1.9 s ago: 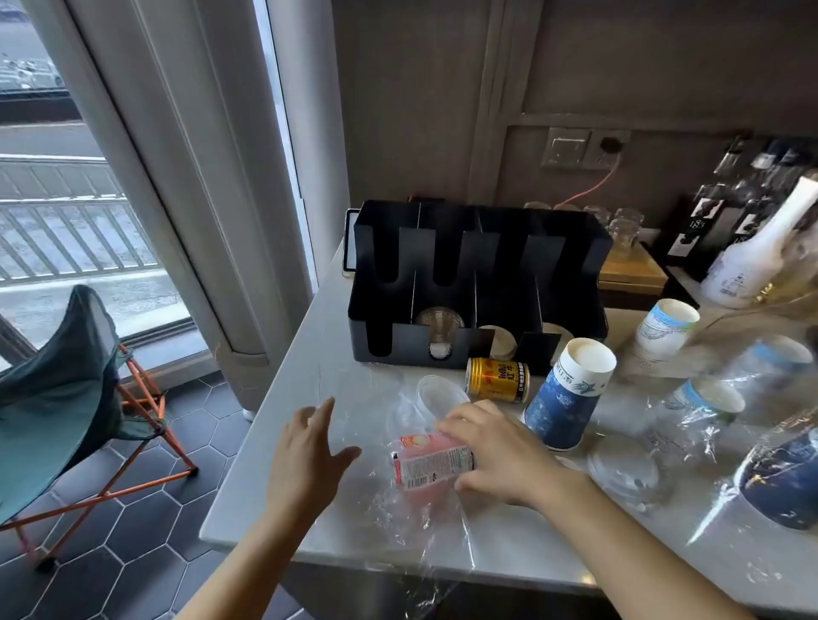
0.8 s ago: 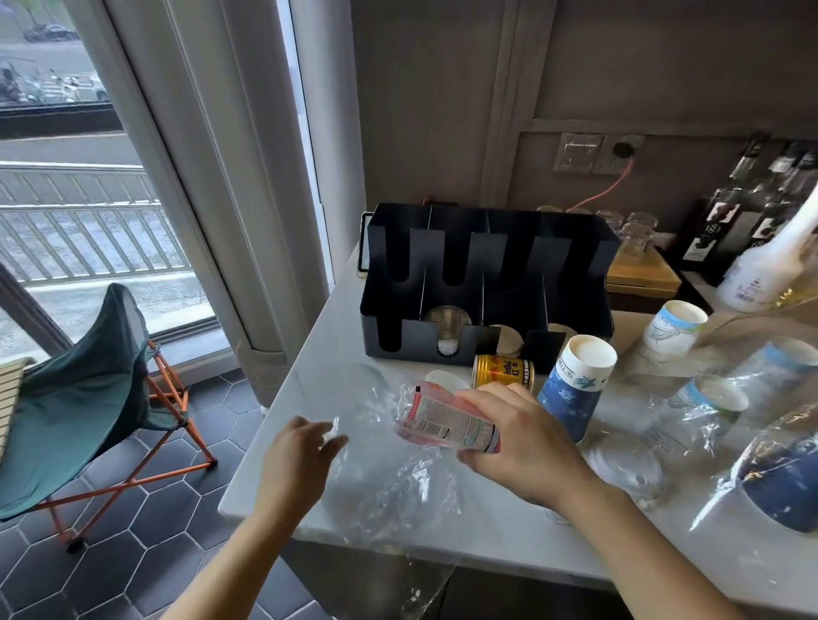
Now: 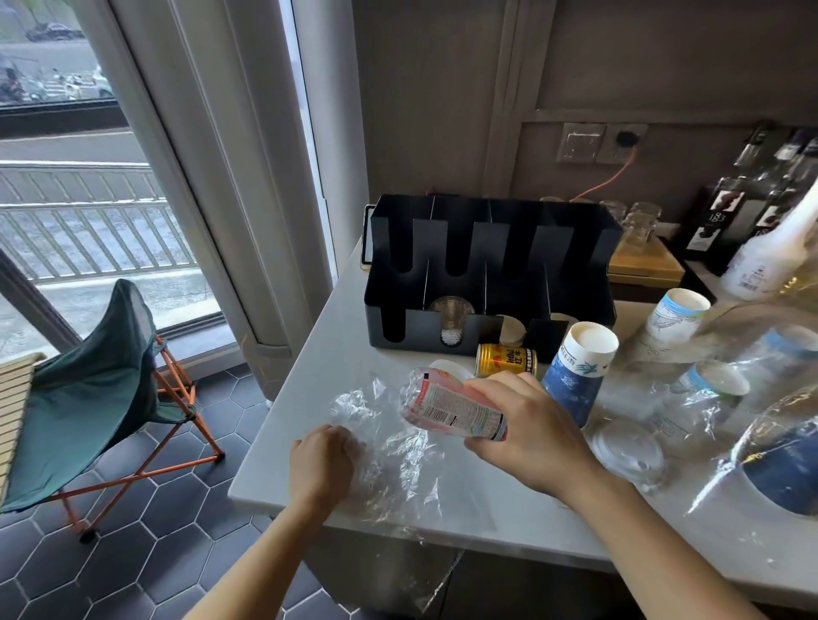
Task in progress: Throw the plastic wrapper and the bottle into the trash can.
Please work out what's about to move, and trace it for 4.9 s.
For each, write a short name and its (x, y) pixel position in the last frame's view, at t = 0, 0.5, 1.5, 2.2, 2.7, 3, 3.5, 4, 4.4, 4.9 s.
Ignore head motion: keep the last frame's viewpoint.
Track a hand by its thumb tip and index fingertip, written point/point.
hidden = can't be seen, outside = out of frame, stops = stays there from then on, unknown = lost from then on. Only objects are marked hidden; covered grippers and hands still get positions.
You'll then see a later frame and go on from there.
pink-labeled plastic bottle: (476, 417) (417, 435) (438, 421) (490, 439) outside outside outside outside outside outside
small clear plastic wrapper: (390, 473) (377, 486) (367, 487) (383, 480) (465, 602) outside outside outside outside outside
left hand: (348, 447)/(354, 458) (348, 456)/(346, 458) (356, 460)/(350, 471) (363, 459)/(357, 469) (449, 564)/(439, 579) outside outside outside outside outside
right hand: (464, 437)/(462, 381) (414, 458)/(420, 427) (425, 436)/(437, 409) (477, 472)/(496, 438) outside outside outside outside outside outside

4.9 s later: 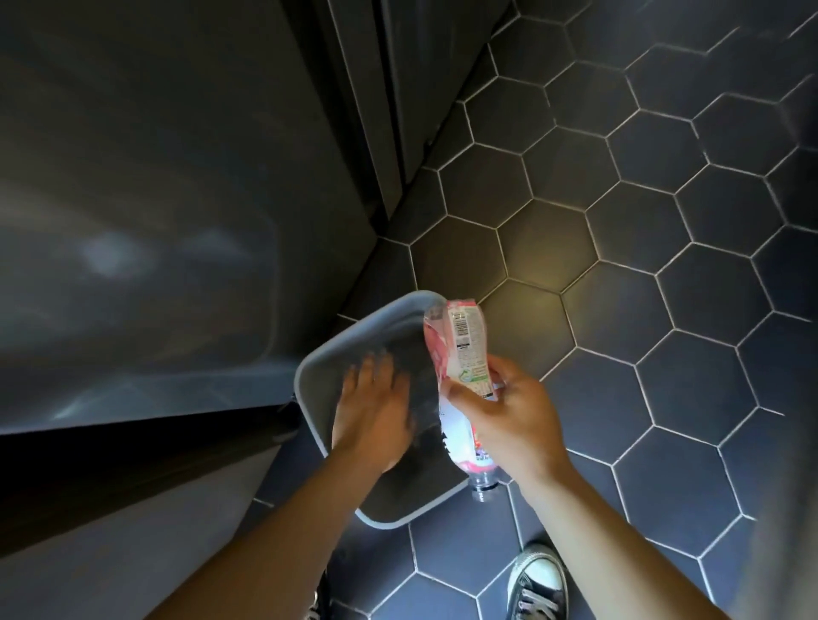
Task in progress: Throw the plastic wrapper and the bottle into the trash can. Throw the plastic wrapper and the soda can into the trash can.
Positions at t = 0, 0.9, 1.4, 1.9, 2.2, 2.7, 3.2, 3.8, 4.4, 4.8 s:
pink-labeled plastic bottle: (465, 390) (403, 389) stops
left hand: (415, 405)/(401, 358) (390, 457)/(371, 387) outside/(323, 443) unknown
right hand: (446, 384)/(461, 365) (452, 403)/(462, 382) (537, 467)/(565, 307) unknown

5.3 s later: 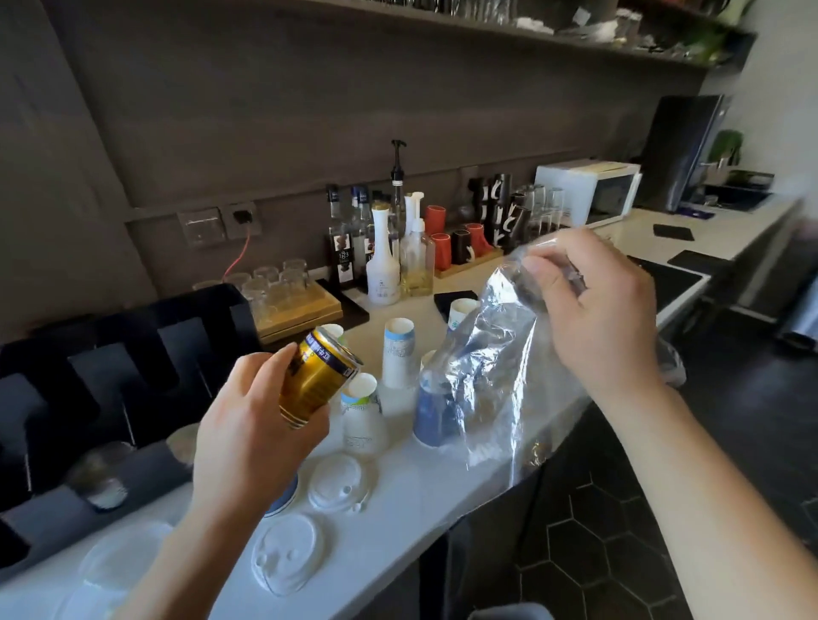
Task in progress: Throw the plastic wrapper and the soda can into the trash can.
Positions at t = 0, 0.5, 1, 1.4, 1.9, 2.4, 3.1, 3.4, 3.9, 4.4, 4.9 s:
large clear plastic wrapper: (511, 371) (637, 538) outside outside outside outside stops
gold soda can: (311, 377) (470, 406) (583, 524) (545, 601) outside outside outside outside outside stops
left hand: (323, 418)/(298, 351) (491, 446)/(472, 382) (636, 565)/(599, 493) outside/(554, 566) outside/(508, 616) outside outside outside outside/(529, 618) outside/(566, 610) outside/(562, 586)
right hand: (536, 255)/(530, 255) (695, 375)/(697, 372) (737, 552)/(761, 527) (672, 615)/(670, 607) outside outside outside outside outside outside outside/(632, 592)

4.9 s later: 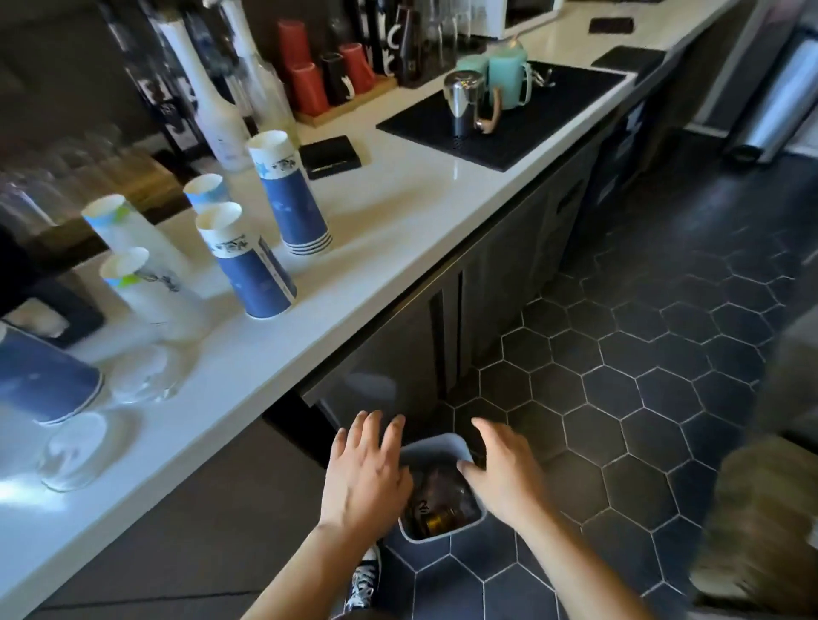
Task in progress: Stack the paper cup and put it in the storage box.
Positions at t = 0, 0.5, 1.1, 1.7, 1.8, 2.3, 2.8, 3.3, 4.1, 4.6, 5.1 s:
blue paper cup stack: (38, 380) (38, 380) (38, 380) (35, 366) (35, 366) outside outside (17, 294) (79, 262) (67, 277) (35, 270)
blue paper cup: (247, 262) (247, 262) (247, 262) (255, 265) (257, 265) (217, 217) (128, 281) (69, 262) (145, 221) (111, 233) (73, 226)
blue paper cup stack: (290, 194) (290, 194) (290, 194) (290, 194) (290, 194) (290, 194) (290, 194) (290, 194) (290, 194) (289, 201) (321, 215)
left hand: (401, 471)/(394, 424) (241, 432)/(221, 382) (7, 424)/outside (49, 383)/outside (57, 386)/outside outside outside outside/(51, 279) (130, 297)/(52, 199) (111, 295)/(43, 213) (83, 276)/(5, 208)
right hand: (458, 460)/(472, 415) (317, 392)/(322, 344) (163, 345)/(172, 314) (221, 296)/(265, 259) (232, 303)/(264, 266) (209, 263)/(217, 211) (141, 316)/(117, 245) outside/(60, 203) (55, 264)/(78, 167) (208, 177)/(232, 164) (275, 233)/(308, 206)

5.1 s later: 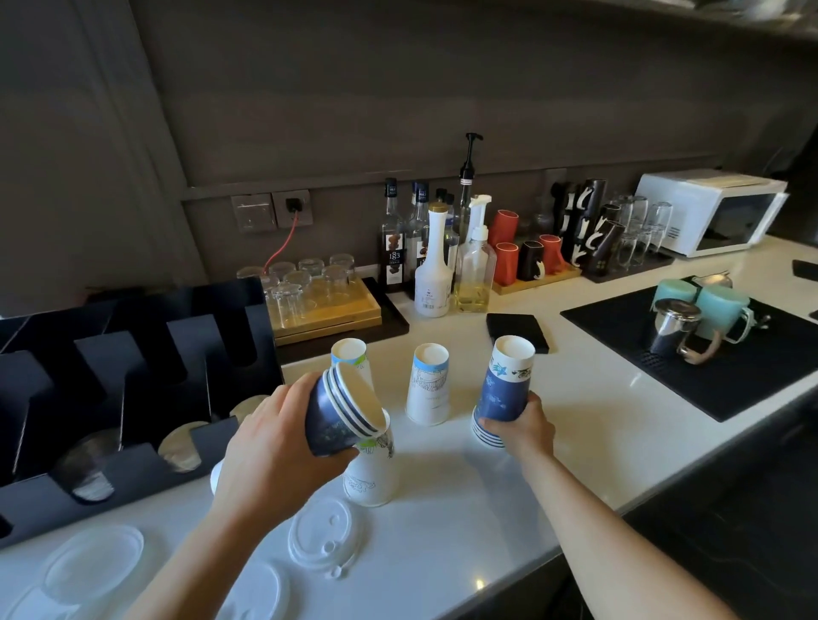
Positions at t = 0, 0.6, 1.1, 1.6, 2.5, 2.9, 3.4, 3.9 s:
blue paper cup stack: (313, 424) (283, 416) (289, 420) (283, 452) (251, 393) (137, 366) (155, 340) (264, 229)
blue paper cup: (360, 399) (334, 388) (365, 426) (360, 441) hidden hidden hidden hidden
blue paper cup stack: (502, 392) (423, 399) (406, 432) (400, 423) (357, 433) (220, 471) (138, 444) (213, 292)
left hand: (356, 455)/(329, 376) (329, 450)/(305, 371) (324, 462)/(333, 380) (348, 495)/(332, 388) (293, 448)/(268, 413) (197, 444)/(158, 382) (142, 434)/(96, 338) outside
right hand: (478, 419)/(512, 399) (434, 442)/(448, 379) (384, 494)/(390, 376) (344, 466)/(377, 356) (323, 395)/(343, 389) (192, 419)/(226, 395) (101, 393)/(154, 323) (228, 246)/(261, 226)

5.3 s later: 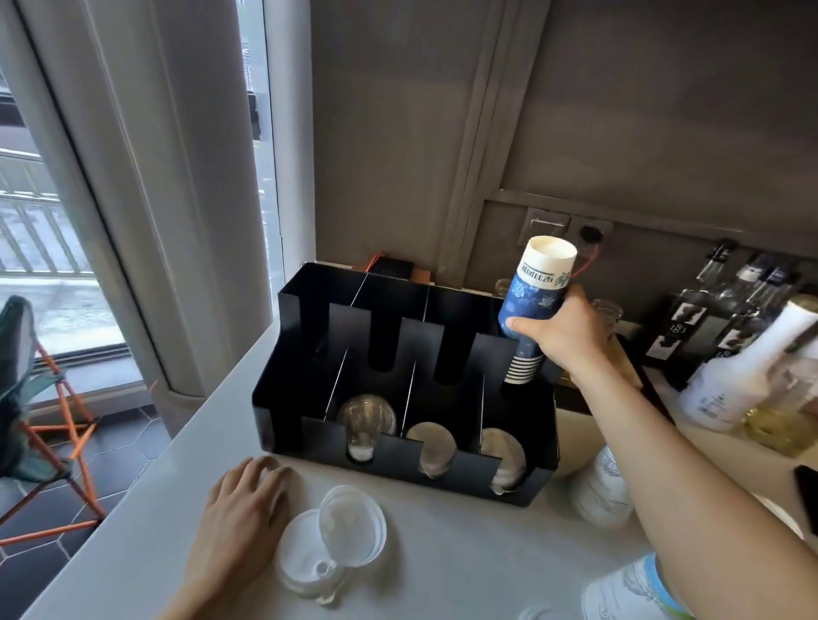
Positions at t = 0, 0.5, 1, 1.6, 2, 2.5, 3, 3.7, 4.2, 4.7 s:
blue paper cup stack: (534, 300) (519, 336) (523, 348) stops
white paper cup with blue-green band: (633, 596) (633, 596) (633, 596) (633, 596) (633, 596) (633, 596) (648, 595) (617, 460) (682, 509) (644, 489)
white paper cup with blue band: (777, 522) (777, 522) (777, 522) (777, 522) (777, 522) (777, 522) (722, 543) (800, 590) (771, 582) (689, 581)
left hand: (282, 503)/(284, 483) (283, 503)/(285, 485) (282, 504)/(285, 488) (360, 491)/(365, 457) (465, 497)/(475, 458) (654, 619)/(644, 512) outside/(681, 534) (638, 439)/(621, 430) (722, 501)/(670, 453) (722, 553)/(684, 506)
right hand: (509, 322)/(548, 293) (508, 326)/(539, 301) (519, 333)/(529, 310) (508, 406)/(517, 375) (582, 448)/(595, 424) (786, 575)/(796, 562) (714, 560)/(778, 541) outside (754, 593)/(748, 503) (752, 519)/(697, 489)

